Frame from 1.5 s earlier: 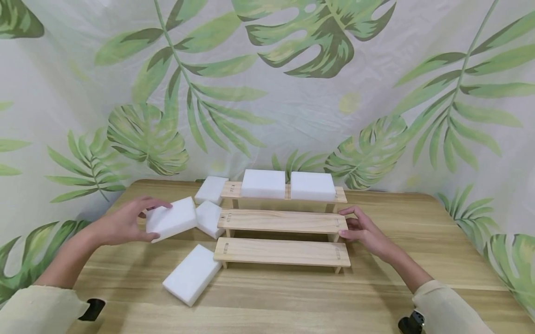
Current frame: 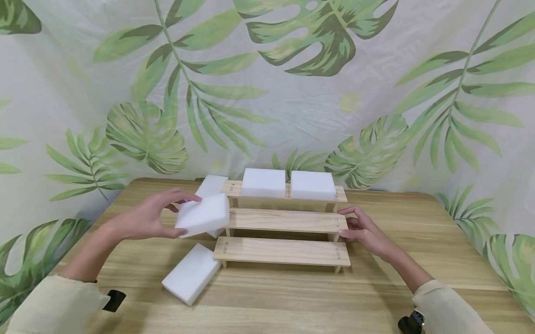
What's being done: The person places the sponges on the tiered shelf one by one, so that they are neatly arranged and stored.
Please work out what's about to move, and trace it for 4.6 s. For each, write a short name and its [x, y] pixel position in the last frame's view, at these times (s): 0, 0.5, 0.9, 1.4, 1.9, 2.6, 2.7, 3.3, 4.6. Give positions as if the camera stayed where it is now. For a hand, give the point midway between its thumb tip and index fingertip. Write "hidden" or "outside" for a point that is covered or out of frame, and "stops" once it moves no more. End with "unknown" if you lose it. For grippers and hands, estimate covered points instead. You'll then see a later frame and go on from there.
white rectangular sponge: [203, 215] [216, 214] [226, 216] [239, 218] [255, 220] [275, 223] [279, 223] [295, 224] [315, 224]
left hand: [187, 216] [198, 215] [208, 218] [221, 220] [236, 220] [254, 224] [257, 225] [273, 226] [292, 226]

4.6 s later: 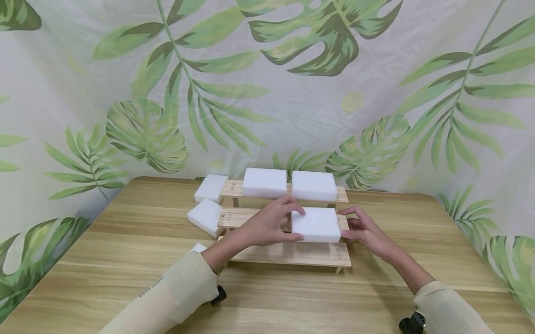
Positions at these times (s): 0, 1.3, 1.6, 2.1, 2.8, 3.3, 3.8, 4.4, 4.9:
white rectangular sponge: [198, 249] [198, 249] [198, 249] [198, 249] [198, 249] [198, 249] [198, 249] [191, 273] [187, 256]
left hand: [293, 226] [291, 221] [292, 218] [292, 215] [286, 213] [250, 215] [206, 225] [187, 250] [180, 239]

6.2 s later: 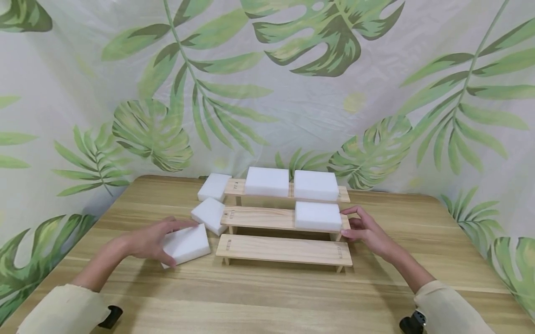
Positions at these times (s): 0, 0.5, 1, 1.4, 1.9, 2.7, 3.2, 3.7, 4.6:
white rectangular sponge: [186, 246] [185, 245] [186, 235] [188, 228] [189, 222] [218, 224] [237, 222] [253, 223] [263, 223]
left hand: [180, 244] [177, 242] [177, 234] [177, 229] [179, 223] [207, 225] [226, 223] [237, 224] [243, 226]

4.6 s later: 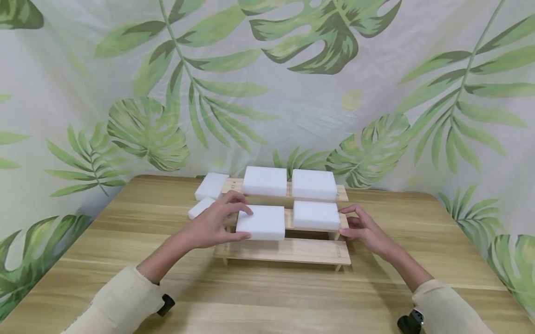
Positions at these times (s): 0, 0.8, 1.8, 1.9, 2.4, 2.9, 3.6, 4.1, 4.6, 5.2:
white rectangular sponge: [261, 223] [263, 217] [264, 213] stops
white rectangular sponge: [201, 208] [201, 208] [201, 208] [201, 208] [201, 208] [201, 208] [208, 214] [205, 217] [200, 223] [201, 224]
left hand: [240, 226] [239, 220] [242, 212] [242, 212] [242, 212] [230, 208] [196, 214] [191, 219] [183, 220] [182, 229]

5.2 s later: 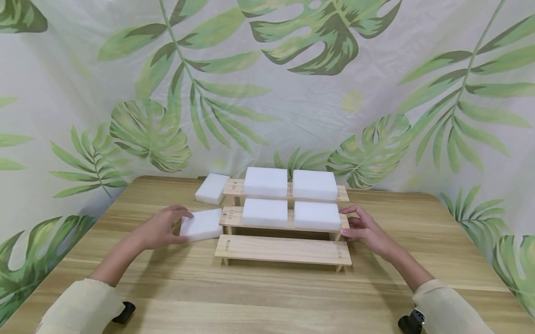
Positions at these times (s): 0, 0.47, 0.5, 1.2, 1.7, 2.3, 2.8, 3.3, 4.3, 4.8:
white rectangular sponge: [201, 225] [197, 223] [197, 223] [189, 225] [185, 227] [188, 234] [200, 241] [212, 250] [235, 245] [248, 246]
left hand: [184, 229] [178, 228] [178, 227] [169, 227] [164, 229] [167, 235] [179, 242] [194, 246] [219, 248] [230, 248]

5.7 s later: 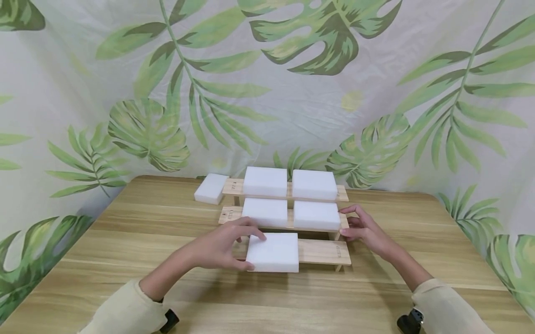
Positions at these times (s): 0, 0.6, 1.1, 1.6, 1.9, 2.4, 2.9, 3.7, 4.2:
white rectangular sponge: [273, 252] [292, 253] [311, 256] [316, 255] [316, 253] [317, 249] stops
left hand: [251, 252] [269, 253] [285, 258] [288, 258] [288, 255] [291, 249] [291, 247] [285, 245] [243, 215]

